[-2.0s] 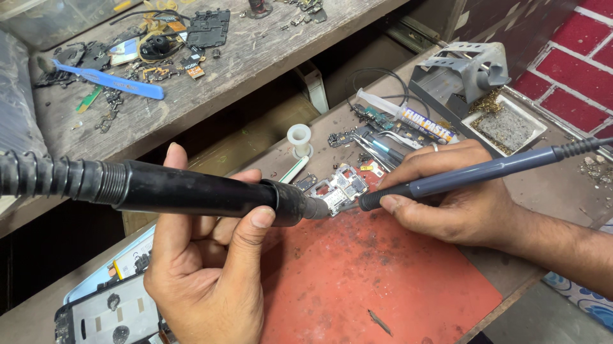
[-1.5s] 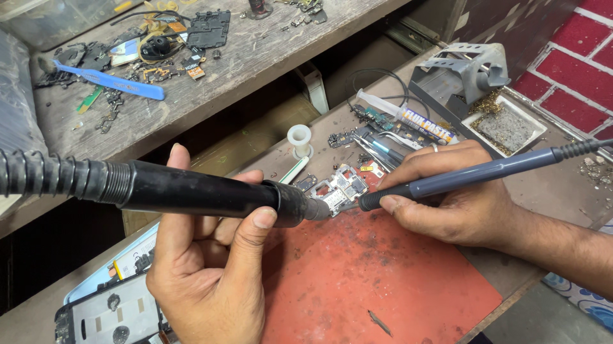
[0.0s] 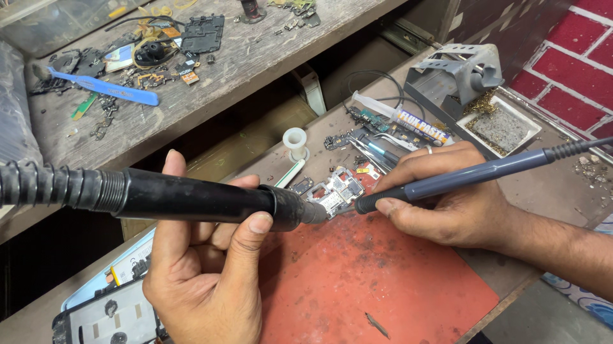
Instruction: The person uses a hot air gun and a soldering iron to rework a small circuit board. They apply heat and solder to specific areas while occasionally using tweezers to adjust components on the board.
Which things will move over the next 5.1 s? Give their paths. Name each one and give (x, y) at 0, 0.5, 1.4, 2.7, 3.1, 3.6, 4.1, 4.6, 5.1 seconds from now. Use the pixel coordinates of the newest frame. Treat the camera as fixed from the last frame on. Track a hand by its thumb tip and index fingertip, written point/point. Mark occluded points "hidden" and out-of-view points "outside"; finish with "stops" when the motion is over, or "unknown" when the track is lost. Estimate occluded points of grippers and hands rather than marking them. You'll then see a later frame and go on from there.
black hot air gun: (182, 199) (182, 199) (181, 196) (181, 198) (181, 198) (181, 198) (180, 199) (164, 195) (178, 187)
blue-grey soldering iron: (459, 178) (458, 177) (457, 177) (456, 179) (457, 178) (458, 178) (468, 175) (469, 160) (463, 162)
left hand: (261, 215)/(175, 161) (261, 214)/(175, 160) (261, 212)/(174, 158) (261, 215)/(176, 164) (260, 214)/(176, 161) (261, 215)/(176, 163) (262, 215)/(175, 163) (256, 203)/(157, 154) (265, 193)/(166, 145)
right hand: (388, 206)/(378, 193) (387, 205)/(379, 193) (388, 205)/(379, 192) (389, 206)/(380, 195) (390, 206)/(381, 194) (388, 207)/(379, 193) (394, 197)/(386, 187) (397, 177)/(392, 166) (391, 179)/(387, 166)

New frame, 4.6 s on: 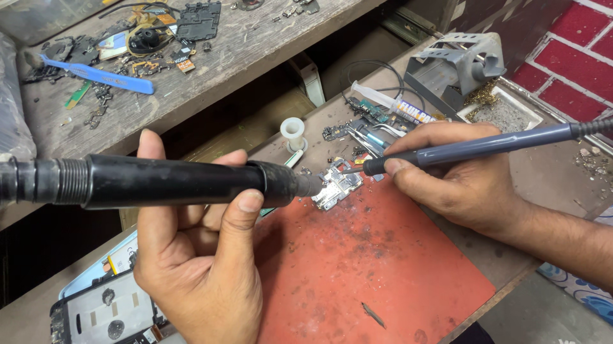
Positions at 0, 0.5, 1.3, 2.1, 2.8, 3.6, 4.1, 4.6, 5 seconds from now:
black hot air gun: (158, 183) (171, 174) (181, 166) stops
left hand: (252, 191)/(150, 140) (262, 181)/(160, 132) (265, 178)/(168, 126) stops

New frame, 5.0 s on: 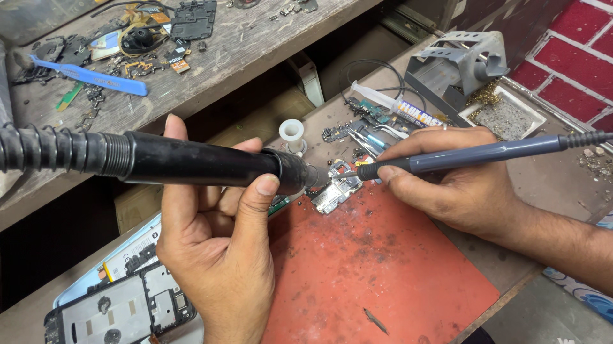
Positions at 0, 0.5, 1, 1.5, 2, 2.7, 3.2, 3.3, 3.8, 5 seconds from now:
blue-grey soldering iron: (463, 157) (463, 157) (464, 157) (467, 155) (467, 154) (467, 155) (467, 164) (467, 164) (471, 169) (466, 173)

